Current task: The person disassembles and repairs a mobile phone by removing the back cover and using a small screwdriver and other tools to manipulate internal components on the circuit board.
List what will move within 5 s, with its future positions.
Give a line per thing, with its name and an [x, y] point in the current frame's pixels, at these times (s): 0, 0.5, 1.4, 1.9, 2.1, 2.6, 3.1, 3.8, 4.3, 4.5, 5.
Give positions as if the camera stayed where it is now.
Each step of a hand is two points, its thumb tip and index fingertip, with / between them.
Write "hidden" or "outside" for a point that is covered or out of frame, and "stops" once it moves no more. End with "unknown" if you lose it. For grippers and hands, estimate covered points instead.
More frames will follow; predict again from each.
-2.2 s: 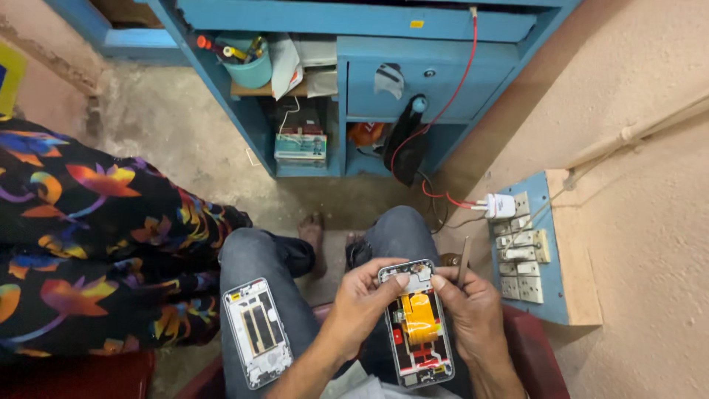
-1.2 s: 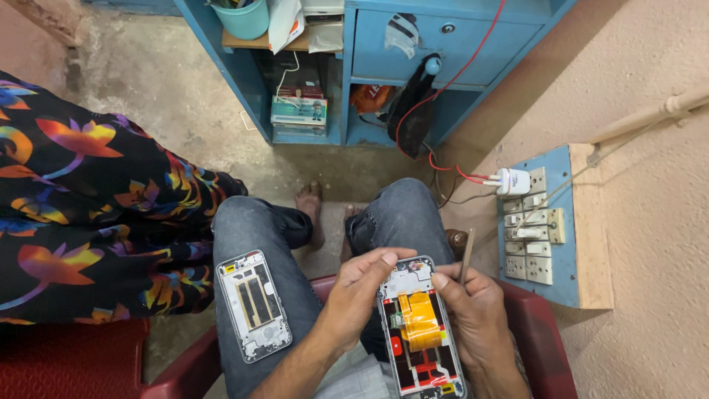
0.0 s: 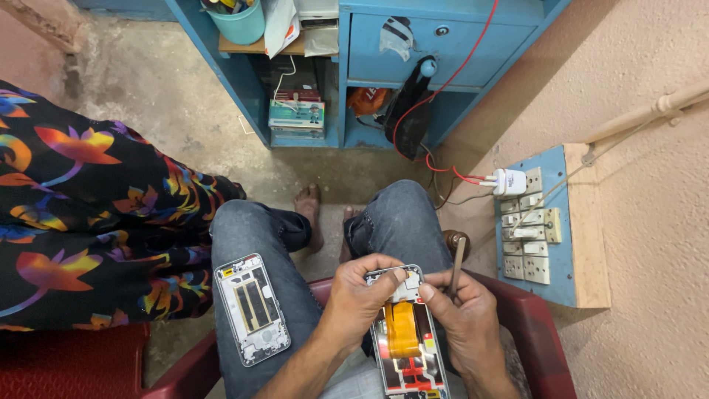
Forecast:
metal tweezers: [458, 267] [498, 265] [481, 290] [476, 297] [475, 298] [477, 300] [478, 301] [477, 302] [478, 296] stops
right hand: [426, 290]/[424, 280] [492, 265]/[463, 265] [444, 285]/[447, 275] [435, 286]/[441, 275] [434, 288]/[439, 276] [437, 289]/[441, 278] [436, 288]/[441, 278] [432, 289]/[437, 278] [436, 282]/[441, 274] [434, 284]/[438, 275] [432, 285]/[435, 276]

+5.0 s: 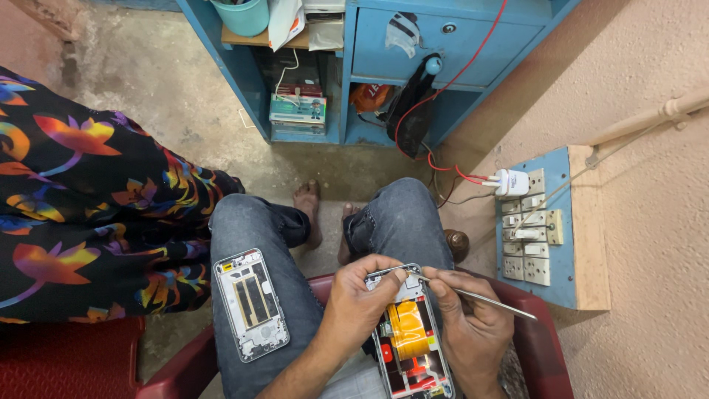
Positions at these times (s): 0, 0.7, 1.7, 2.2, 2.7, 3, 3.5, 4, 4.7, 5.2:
opened phone chassis with orange flex cable: [409, 332] [412, 308] [429, 229] [431, 225] [425, 252] [425, 252] [424, 249] [422, 254] stops
metal tweezers: [475, 296] [497, 272] outside outside [444, 12] [465, 90] [495, 199] [500, 205] stops
small green circuit board: hidden hidden outside outside outside outside [463, 211] [456, 216] [451, 221] [449, 228]
left hand: [402, 274]/[407, 274] [408, 262]/[411, 264] [427, 216]/[423, 201] [420, 217]/[415, 193] [388, 235]/[384, 217] [424, 263]/[408, 230] [422, 286]/[421, 243] [403, 260]/[397, 238] [392, 267]/[394, 259] [397, 265]/[398, 256]
right hand: [434, 284]/[438, 275] [464, 262]/[462, 253] outside outside unknown

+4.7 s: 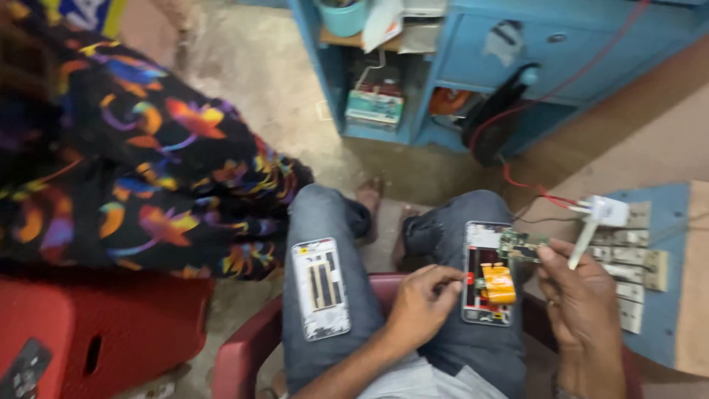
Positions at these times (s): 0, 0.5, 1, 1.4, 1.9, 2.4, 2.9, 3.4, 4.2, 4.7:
metal tweezers: [584, 239] [583, 241] [594, 244] [593, 242] [568, 249] [531, 260] [538, 261] [544, 258] [520, 242] [519, 235]
small green circuit board: [523, 246] [519, 253] [531, 245] [531, 244] [501, 252] [495, 245] [497, 247] [504, 246] [485, 238] [487, 236]
left hand: [455, 283]/[458, 275] [462, 281]/[463, 272] [479, 304]/[482, 296] [480, 305]/[483, 296] [478, 263]/[480, 260] [477, 245]/[482, 255] [480, 242]/[488, 248] [453, 230]/[464, 237] [458, 244]/[458, 234] [459, 243]/[459, 233]
right hand: [545, 255]/[549, 246] [544, 260]/[546, 253] [553, 255]/[559, 251] [552, 254]/[557, 250] [530, 259]/[535, 250] [503, 268]/[521, 238] [507, 270]/[519, 243] [516, 267]/[528, 241] [497, 254]/[508, 228] [500, 250]/[512, 225]

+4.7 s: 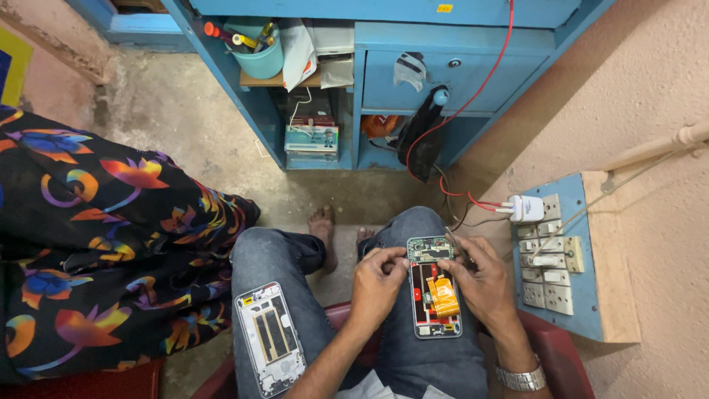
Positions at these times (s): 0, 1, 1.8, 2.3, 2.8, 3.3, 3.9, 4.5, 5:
opened phone chassis with orange flex cable: [434, 287] [435, 292] [432, 296] [428, 295] [427, 299] [427, 303] [428, 298] [434, 309] [437, 314]
metal tweezers: [456, 245] [452, 255] [456, 249] [459, 246] [454, 243] [453, 246] [466, 238] [475, 246] [475, 243]
small green circuit board: [430, 249] [427, 254] [423, 256] [420, 256] [423, 261] [424, 265] [428, 253] [434, 262] [436, 263]
left hand: [405, 261]/[404, 251] [409, 252]/[409, 246] [409, 255]/[410, 243] [415, 260]/[410, 244] [420, 262]/[419, 250] [421, 259]/[425, 256] [427, 261]/[430, 263] [427, 261]/[431, 265] [430, 266]/[435, 270]
right hand: [443, 263]/[449, 236] [438, 269]/[442, 241] [434, 269]/[438, 248] [440, 262]/[442, 246] [441, 261]/[438, 256] [438, 265]/[436, 260] [456, 255]/[448, 252] [452, 265]/[449, 260] [453, 266]/[448, 262]

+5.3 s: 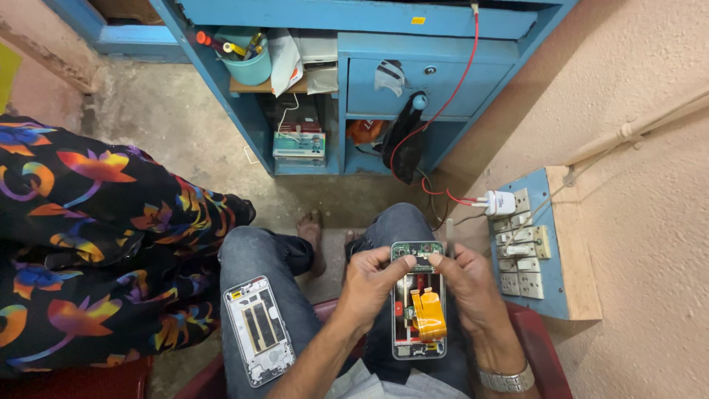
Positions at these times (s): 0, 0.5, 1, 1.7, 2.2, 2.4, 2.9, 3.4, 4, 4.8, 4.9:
opened phone chassis with orange flex cable: [418, 300] [419, 302] [420, 305] [406, 287] [351, 259] [335, 255] [320, 252] [323, 248] [324, 249] [329, 245] [329, 246]
metal tweezers: [450, 238] [450, 241] [450, 241] [431, 233] [483, 72] outside outside outside stops
small green circuit board: [417, 255] [419, 258] [418, 259] [401, 249] [342, 238] [325, 240] [316, 247] [318, 241] [319, 241] [322, 226] [322, 227]
left hand: [411, 261]/[417, 264] [413, 265]/[418, 268] [409, 266]/[416, 267] [400, 254]/[405, 253] [340, 243]/[346, 233] [324, 247]/[329, 238] [313, 251]/[319, 244] [316, 247]/[323, 238] [317, 245]/[322, 237] [322, 232]/[326, 223] [321, 233]/[326, 224]
right hand: [433, 259]/[427, 257] [430, 261]/[426, 259] [428, 261]/[426, 259] [414, 253]/[408, 251] [481, 93]/[484, 74] outside outside outside outside outside outside

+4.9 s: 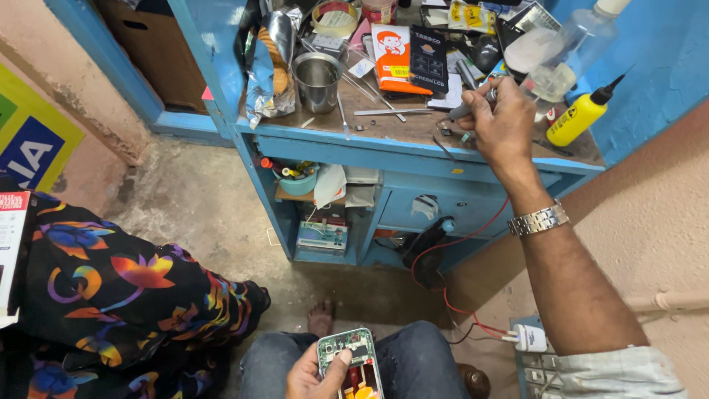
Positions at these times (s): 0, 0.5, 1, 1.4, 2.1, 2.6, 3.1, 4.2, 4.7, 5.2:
opened phone chassis with orange flex cable: [352, 371] [366, 387] outside outside outside outside outside stops
small green circuit board: [347, 348] [353, 338] [348, 359] [351, 365] [389, 378] [388, 394] [384, 397] outside stops
small silver screwdriver: [471, 105] [491, 99] [487, 196] [457, 313] [459, 378] [461, 386] [455, 393] outside outside outside
left hand: [346, 355]/[351, 345] [351, 344]/[352, 329] [348, 366]/[350, 348] [353, 374]/[351, 355] [385, 392]/[392, 377] outside/[393, 393] outside/[391, 398] outside outside outside
right hand: [468, 93]/[477, 97] [510, 82]/[510, 90] [521, 184]/[514, 190] [487, 304]/[476, 302] [481, 370]/[473, 366] [485, 379]/[479, 374] [481, 385]/[474, 383] outside outside [465, 390]/[459, 392]

